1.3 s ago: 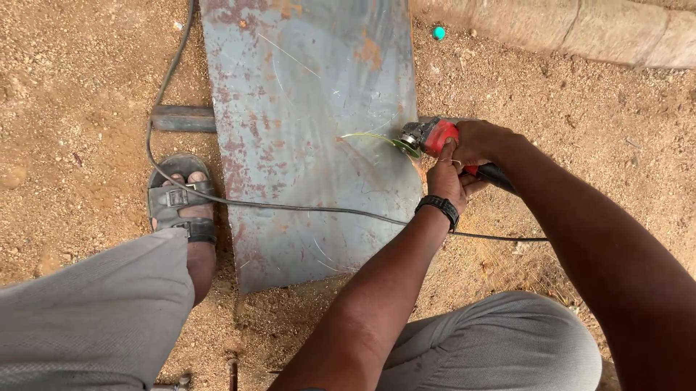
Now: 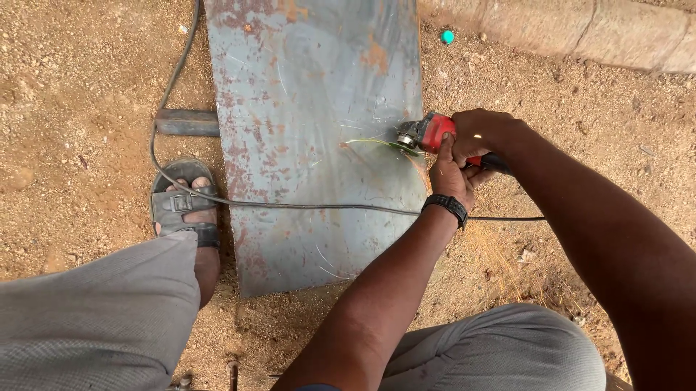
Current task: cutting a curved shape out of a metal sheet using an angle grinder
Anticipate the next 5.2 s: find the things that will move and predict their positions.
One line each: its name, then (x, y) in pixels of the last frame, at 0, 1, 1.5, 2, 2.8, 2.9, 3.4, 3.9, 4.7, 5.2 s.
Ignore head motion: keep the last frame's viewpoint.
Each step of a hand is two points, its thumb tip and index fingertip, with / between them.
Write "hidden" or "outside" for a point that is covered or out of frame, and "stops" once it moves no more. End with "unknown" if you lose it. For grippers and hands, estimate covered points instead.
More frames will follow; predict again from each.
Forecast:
red and black angle grinder: (444, 137) (440, 130) (430, 124) (419, 120) (511, 209) (508, 204) (499, 197) (495, 193) stops
left hand: (446, 135)/(468, 138) (436, 129)/(465, 132) (424, 125)/(453, 123) (409, 123)/(438, 120) (519, 195)/(517, 213) (515, 196)/(513, 214) (501, 188)/(503, 205) (499, 186)/(499, 202) stops
right hand: (464, 168)/(461, 138) (463, 161)/(454, 135) (455, 153)/(447, 127) (448, 147)/(443, 131) (506, 216)/(512, 203) (500, 214)/(508, 204) (491, 204)/(501, 193) (492, 207)/(498, 190) (496, 214)/(500, 196) (493, 212)/(494, 195)

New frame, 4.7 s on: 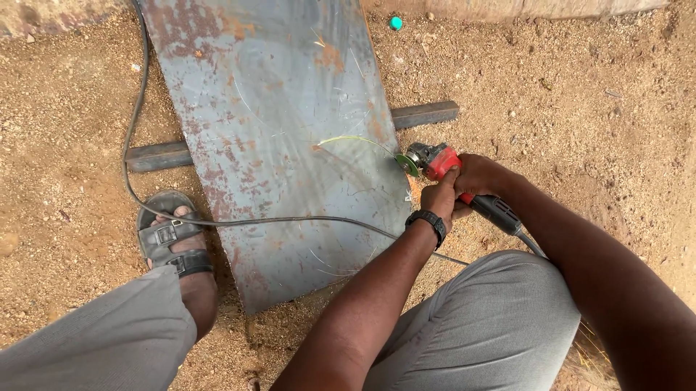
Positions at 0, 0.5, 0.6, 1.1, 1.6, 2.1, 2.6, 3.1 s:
red and black angle grinder: (454, 175) (449, 172) (450, 170) (447, 166) (445, 164) (442, 163) (438, 156) (439, 156)
left hand: (455, 167)/(461, 182) (451, 163)/(458, 178) (451, 164)/(457, 178) (447, 160)/(456, 174) (445, 158)/(455, 172) (441, 154)/(451, 163) stops
right hand: (453, 193)/(457, 174) (450, 192)/(450, 174) (449, 192)/(449, 172) (448, 190)/(451, 167) (448, 189)/(448, 171) (443, 183)/(446, 156) stops

